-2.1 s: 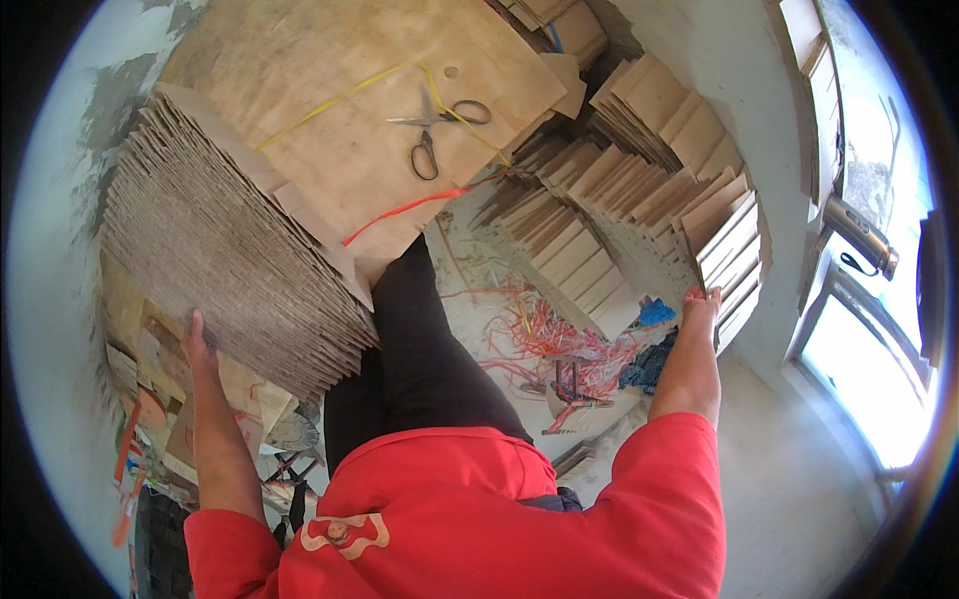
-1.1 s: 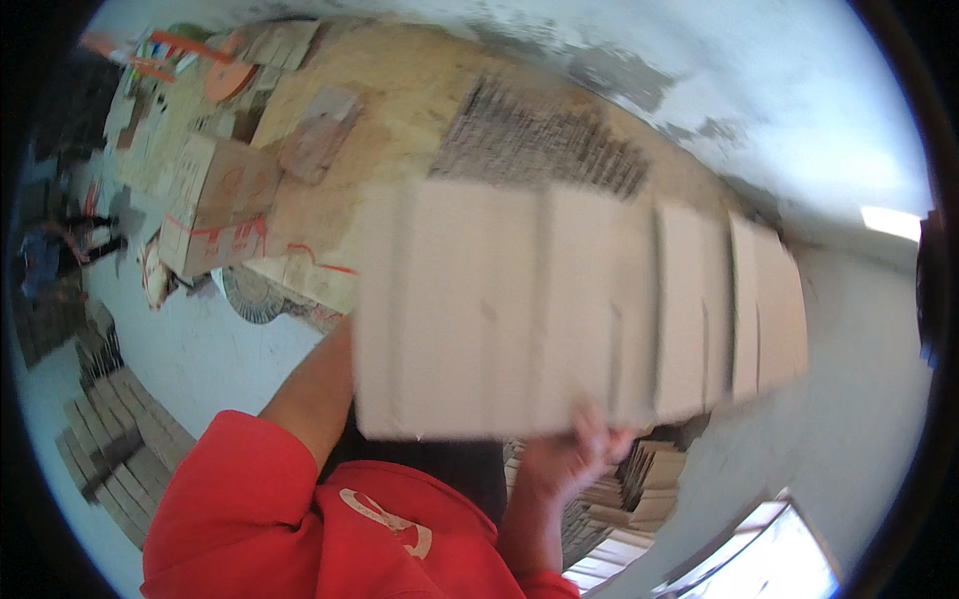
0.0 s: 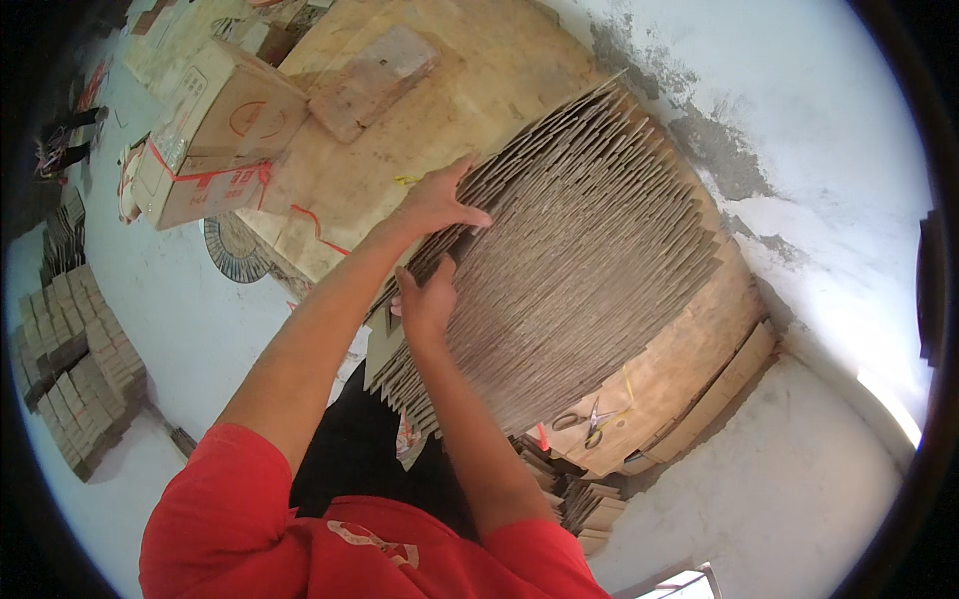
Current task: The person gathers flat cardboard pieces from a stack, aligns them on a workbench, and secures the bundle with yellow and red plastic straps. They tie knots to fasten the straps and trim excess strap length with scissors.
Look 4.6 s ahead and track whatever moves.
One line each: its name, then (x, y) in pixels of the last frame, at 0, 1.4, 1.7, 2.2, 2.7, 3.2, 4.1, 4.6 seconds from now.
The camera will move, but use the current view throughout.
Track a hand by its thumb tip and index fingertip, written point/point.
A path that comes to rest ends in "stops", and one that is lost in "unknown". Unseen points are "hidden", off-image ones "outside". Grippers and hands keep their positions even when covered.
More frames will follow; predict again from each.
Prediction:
large bundle of flat cardboard pieces: (562, 270) (562, 278) (553, 273) (540, 253) (538, 255) (549, 258) (583, 259) (570, 286)
yellow plastic strap: (406, 181) (406, 181) (406, 181) (433, 187) (460, 168) (483, 160) (629, 284) (610, 293)
left hand: (485, 220)/(470, 154) (476, 231)/(481, 194) (461, 230)/(467, 213) (441, 193)/(429, 200) (447, 150)/(446, 155) (485, 134)/(486, 140) (639, 354)/(640, 346) (620, 325)/(629, 326)
right hand: (408, 274)/(438, 255) (413, 286)/(413, 282) (471, 243)/(488, 215) (453, 246)/(475, 238) (454, 248)/(471, 239) (449, 242)/(467, 233) (528, 326)/(549, 304) (571, 355)/(598, 342)

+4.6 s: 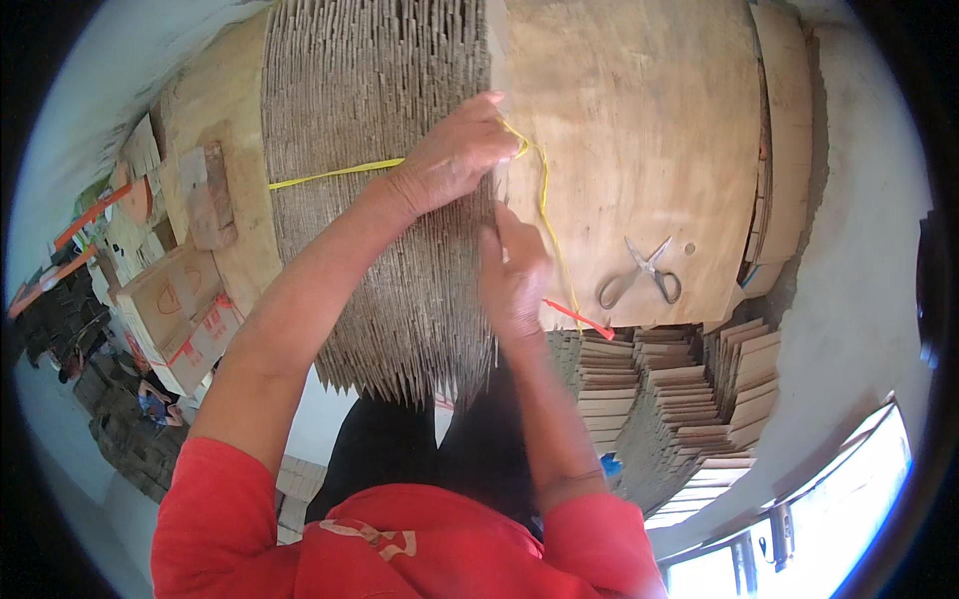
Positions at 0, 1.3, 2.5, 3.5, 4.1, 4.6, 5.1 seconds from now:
large bundle of flat cardboard pieces: (390, 187) (392, 185) (401, 215) (391, 184) (384, 193) (381, 187) (386, 194)
yellow plastic strap: (393, 163) (400, 162) (404, 167) (388, 171) (370, 196) (361, 183) (487, 161)
left hand: (505, 161)/(519, 151) (498, 153)/(509, 156) (498, 139)/(511, 142) (520, 158)/(522, 156) (482, 159)/(484, 144) (470, 144)/(467, 146) (484, 146)/(483, 156)
right hand: (487, 240)/(505, 201) (578, 242)/(592, 239) (609, 388)/(608, 405) outside (481, 231)/(505, 187) (473, 187)/(490, 137) (502, 167)/(486, 172)

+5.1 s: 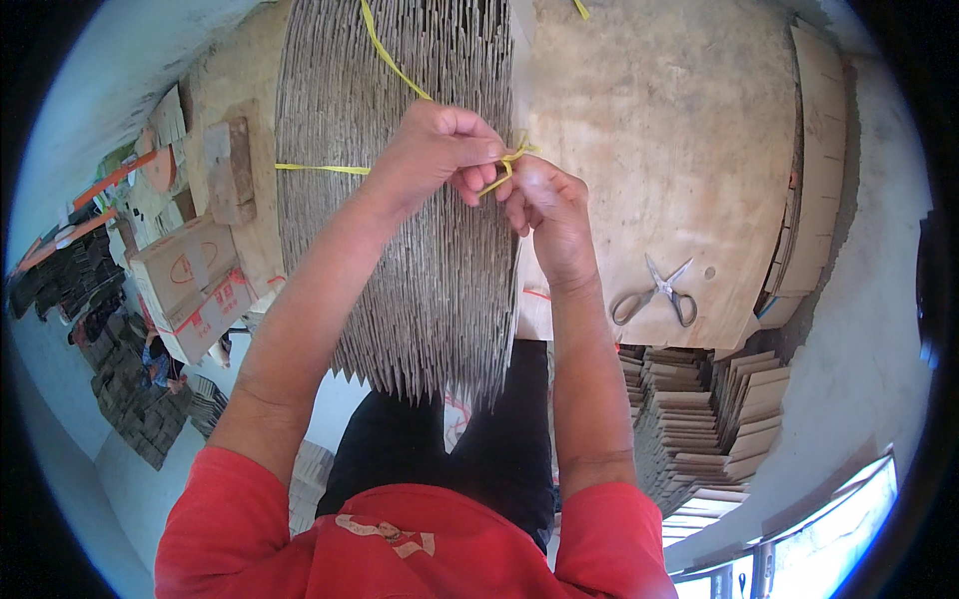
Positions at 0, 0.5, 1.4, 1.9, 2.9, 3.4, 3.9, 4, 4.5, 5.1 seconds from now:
yellow plastic strap: (502, 162) (462, 150) (453, 141) (449, 145) (486, 152) (376, 149) (387, 151) stops
left hand: (501, 146)/(500, 156) (422, 143)/(423, 138) (421, 87)/(407, 116) (431, 98)/(418, 127) (450, 170)/(438, 153) (497, 159)/(488, 166) (476, 135)/(455, 168) (469, 131)/(452, 165) (473, 133)/(448, 165) (477, 137)/(454, 170)
right hand: (518, 168)/(502, 173) (536, 169)/(537, 187) (561, 125)/(564, 155) (529, 148)/(526, 158) (546, 96)/(550, 135) (542, 101)/(546, 137) (569, 113)/(552, 130) (601, 164)/(567, 138) (526, 173)/(523, 166) (518, 129)/(517, 154)

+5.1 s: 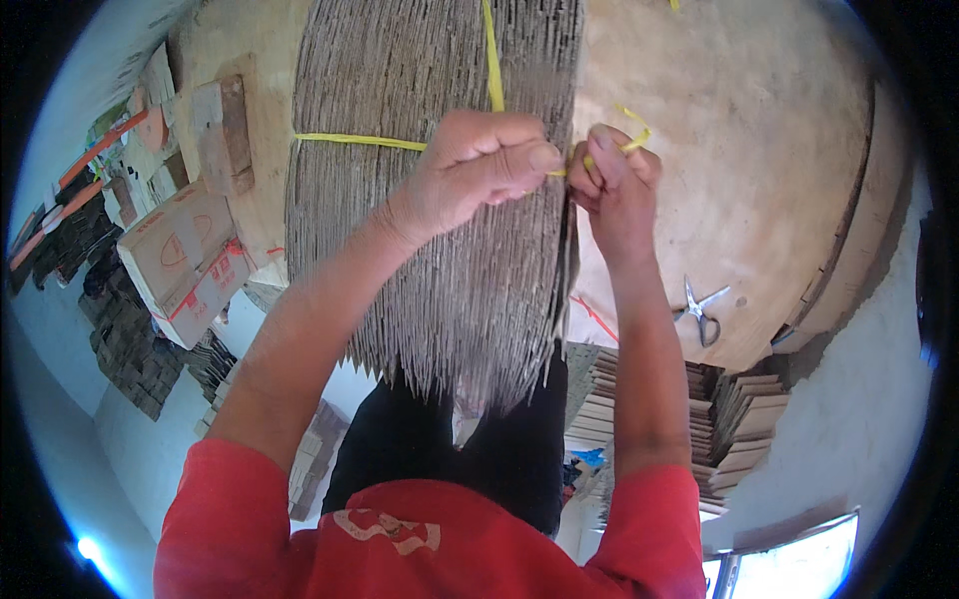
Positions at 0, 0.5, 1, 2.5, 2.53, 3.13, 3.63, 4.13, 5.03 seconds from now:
large bundle of flat cardboard pieces: (435, 180) (435, 180) (435, 180) (435, 180) (435, 180) (435, 180) (435, 180) (430, 190) (370, 247)
yellow plastic strap: (420, 147) (353, 139) (514, 162) (541, 166) (541, 165) (550, 161) (552, 167) (465, 120) (465, 120)
red plastic strap: (593, 316) (593, 316) (593, 316) (593, 316) (593, 316) (593, 316) (593, 316) (593, 316) (332, 260)
left hand: (547, 159)/(509, 192) (611, 201)/(588, 180) (609, 128)/(685, 95) (546, 156)/(569, 134) (545, 156)/(567, 134) (546, 151)/(550, 144) (521, 140)/(518, 130) (305, 248)/(278, 203) (351, 255)/(354, 267)
right hand: (589, 143)/(582, 173) (575, 167)/(575, 167) (579, 173)/(565, 165) (569, 165)/(570, 158) (570, 163)/(570, 155) (571, 159)/(574, 148) (609, 147)/(600, 192) (621, 292)/(650, 256) (342, 295)/(339, 284)

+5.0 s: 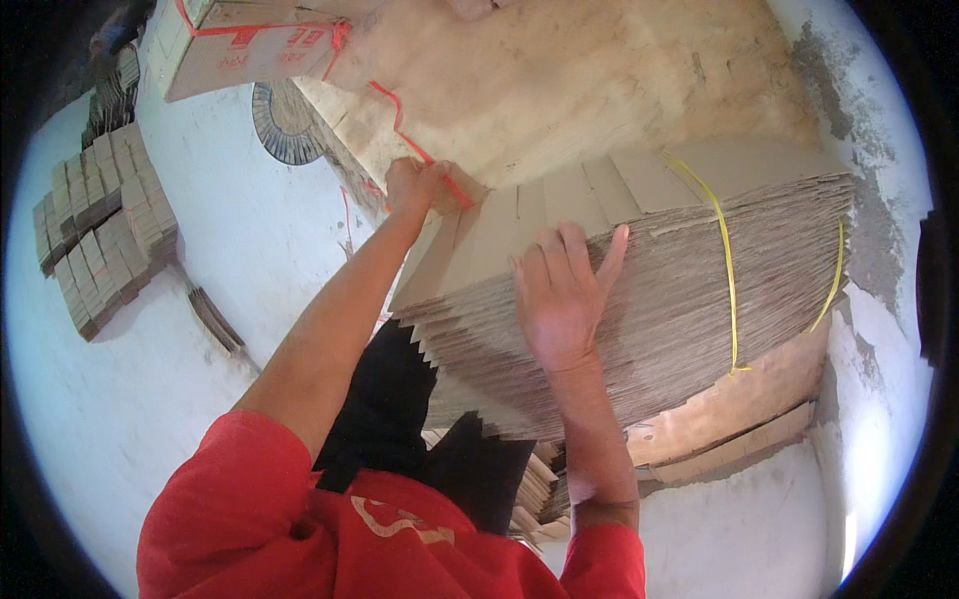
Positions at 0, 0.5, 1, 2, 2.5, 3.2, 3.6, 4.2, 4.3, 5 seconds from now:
large bundle of flat cardboard pieces: (629, 292) (631, 290) (635, 296) (652, 298) (676, 294) (670, 361) (666, 364) (665, 352) (665, 350) (666, 334)
red plastic strap: (427, 160) (534, 112) (571, 110) (552, 267) (578, 313) (639, 420) (612, 403) (605, 401) (611, 407) (632, 399)
left hand: (439, 170)/(429, 182) (535, 99)/(537, 103) (569, 59)/(573, 63) (611, 264)/(589, 257) (647, 500)/(664, 490) (625, 406)/(631, 408) (627, 407)/(633, 411) (621, 410)/(630, 415) (622, 410)/(631, 415) (643, 419)/(654, 426)
right hand: (518, 269)/(533, 260) (519, 312)/(524, 309) (513, 319)/(519, 317) (490, 246)/(509, 235) (451, 268)/(455, 258) (576, 404)/(595, 390) (551, 368)/(552, 367) (641, 371)/(637, 374) (638, 393)/(631, 399) (690, 471)/(679, 464)

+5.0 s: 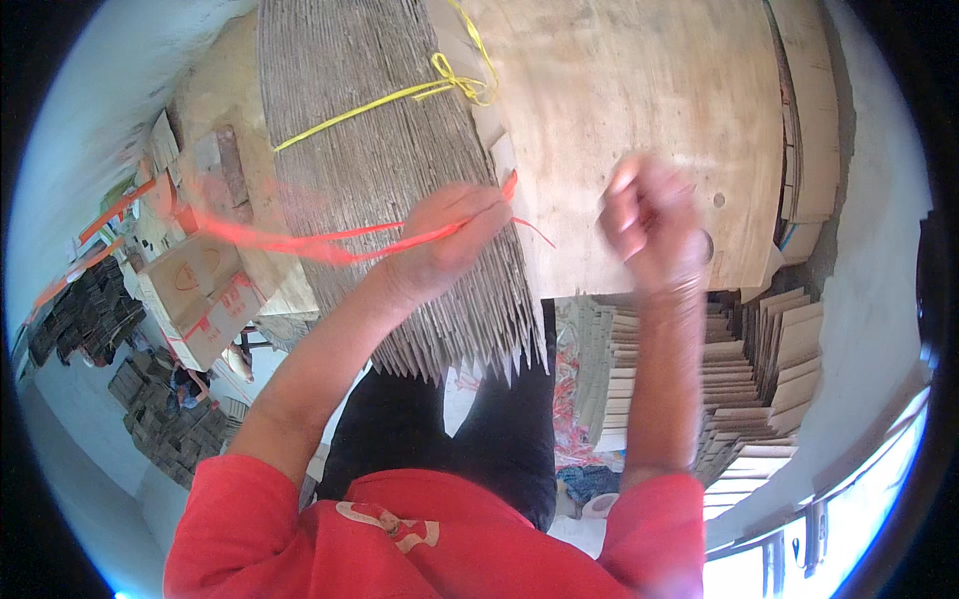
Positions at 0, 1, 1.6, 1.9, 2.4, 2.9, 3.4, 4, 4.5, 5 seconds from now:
red plastic strap: (427, 235) (456, 200) (452, 209) (457, 208) (459, 211) (442, 209) (444, 210) (469, 205) (387, 221) (484, 207)
left hand: (499, 221)/(510, 211) (430, 211)/(419, 210) (437, 195)/(416, 220) (436, 204)/(415, 223) (434, 212)/(415, 228) (417, 202)/(395, 229) (423, 205)/(415, 223) (579, 164)/(556, 153) (479, 211)/(473, 212) (472, 230)/(473, 224)
right hand: (620, 173)/(588, 190) (524, 205)/(526, 216) (514, 145)/(539, 174) (574, 192)/(543, 183) (500, 198)/(517, 204) (506, 167)/(520, 212) (504, 171)/(513, 203) (496, 189)/(487, 193) (512, 198)/(494, 190) (493, 221)/(497, 210)

